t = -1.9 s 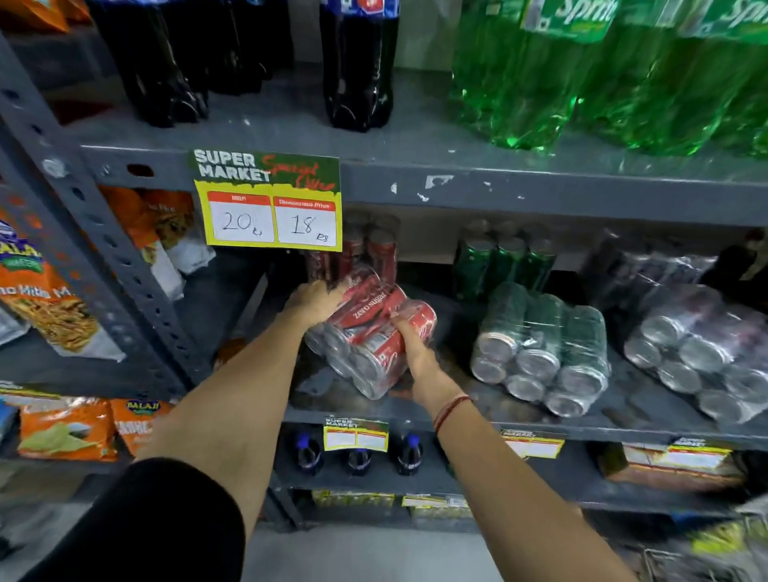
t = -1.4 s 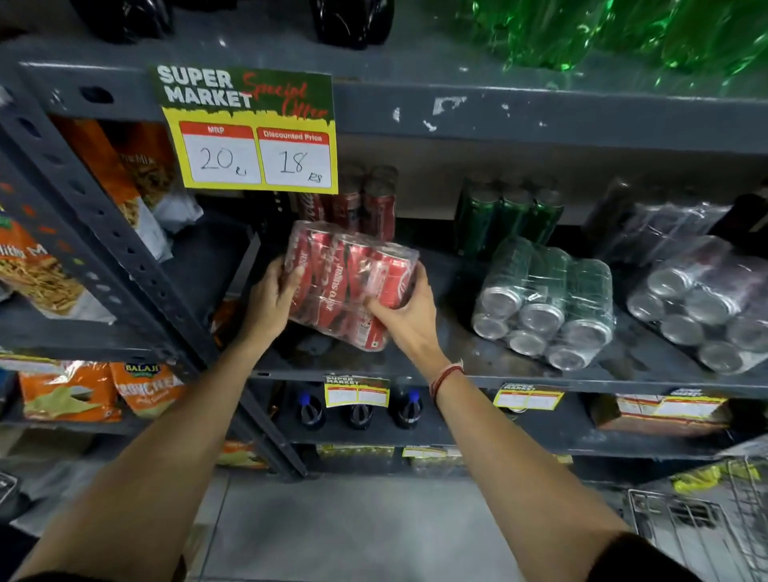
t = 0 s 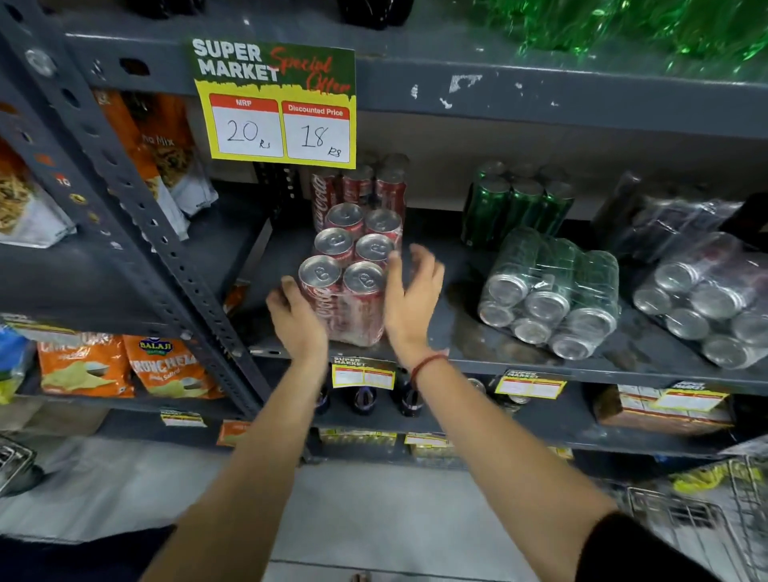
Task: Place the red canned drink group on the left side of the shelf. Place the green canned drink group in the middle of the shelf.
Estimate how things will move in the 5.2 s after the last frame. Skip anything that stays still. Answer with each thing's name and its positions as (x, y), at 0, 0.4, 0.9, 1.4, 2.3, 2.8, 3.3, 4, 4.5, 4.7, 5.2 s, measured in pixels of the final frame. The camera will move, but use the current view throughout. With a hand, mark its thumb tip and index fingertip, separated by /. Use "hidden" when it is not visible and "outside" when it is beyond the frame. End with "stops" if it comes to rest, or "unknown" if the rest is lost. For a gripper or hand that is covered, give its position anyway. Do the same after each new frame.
green can six-pack: (550, 293) (550, 293) (550, 293) (550, 293) (554, 271) (545, 282) (555, 283) (554, 284) (550, 276) (553, 275) (543, 270)
left hand: (287, 280)/(282, 288) (352, 273)/(306, 307) (297, 240)/(317, 252) (365, 236)/(314, 215) (548, 262)/(519, 252) (537, 315)/(491, 275) (609, 319)/(551, 304) (522, 279)/(492, 281) (539, 266)/(499, 265) (528, 249)/(505, 261) (652, 229)/(619, 200)
right hand: (392, 253)/(406, 249) (374, 234)/(385, 216) (369, 294)/(388, 257) (484, 264)/(496, 241) (571, 294)/(582, 289) (560, 333)/(594, 280) (625, 224)/(598, 231) (622, 252)/(621, 248) (607, 254)/(608, 249) (610, 263)/(615, 260) outside

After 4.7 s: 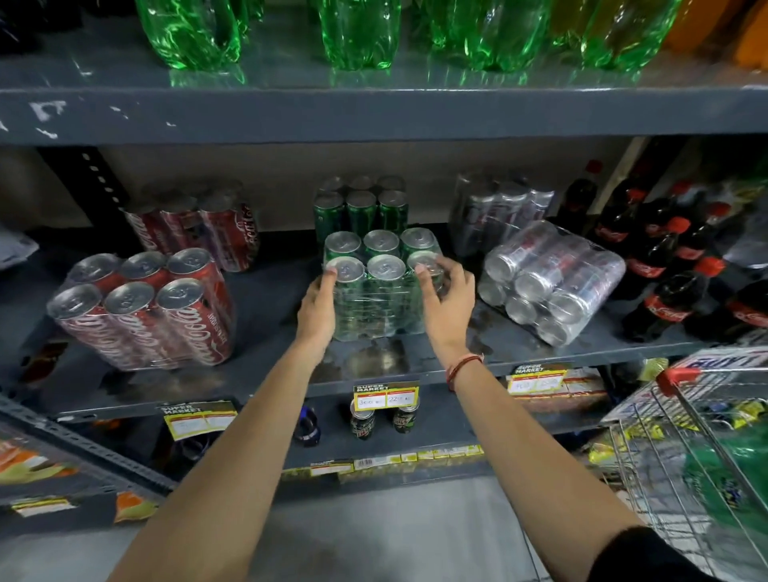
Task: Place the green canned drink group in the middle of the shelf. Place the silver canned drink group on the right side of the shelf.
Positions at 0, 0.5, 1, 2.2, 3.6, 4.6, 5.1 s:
silver Diet Coke can six-pack: (551, 282) (551, 282) (542, 283) (538, 277) (535, 275) (540, 305) (544, 304)
left hand: (336, 262)/(338, 275) (429, 229)/(402, 204) (545, 240)/(510, 247) (575, 309)/(539, 290) (536, 320)/(485, 272) (518, 359)/(489, 320) (520, 358)/(490, 320)
right hand: (418, 265)/(430, 261) (557, 259)/(573, 260) (577, 276)/(570, 301) (616, 224)/(586, 239) (586, 247)/(602, 254) (573, 357)/(594, 320) (573, 357)/(599, 326)

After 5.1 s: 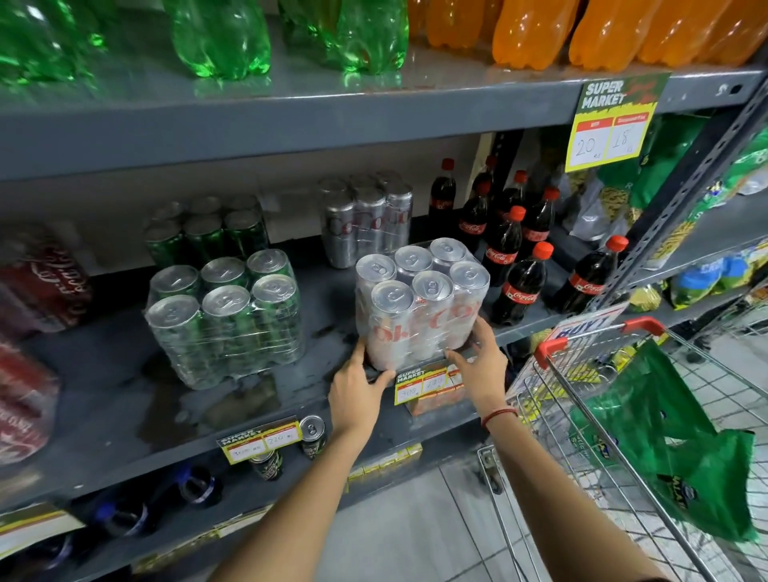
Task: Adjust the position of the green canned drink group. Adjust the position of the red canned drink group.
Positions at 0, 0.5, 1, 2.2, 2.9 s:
red Coca-Cola can six-pack: (22, 402) (22, 402) (22, 402) (22, 402) outside
green can six-pack: (226, 317) (226, 317) (233, 323) (232, 355) (213, 359)
left hand: (395, 368)/(363, 333) (201, 370)/(142, 361) (214, 398)/(171, 347) (199, 431)/(158, 386) outside
right hand: (447, 355)/(466, 319) (276, 358)/(309, 324) (266, 375)/(300, 318) (273, 412)/(301, 355) outside/(40, 394)

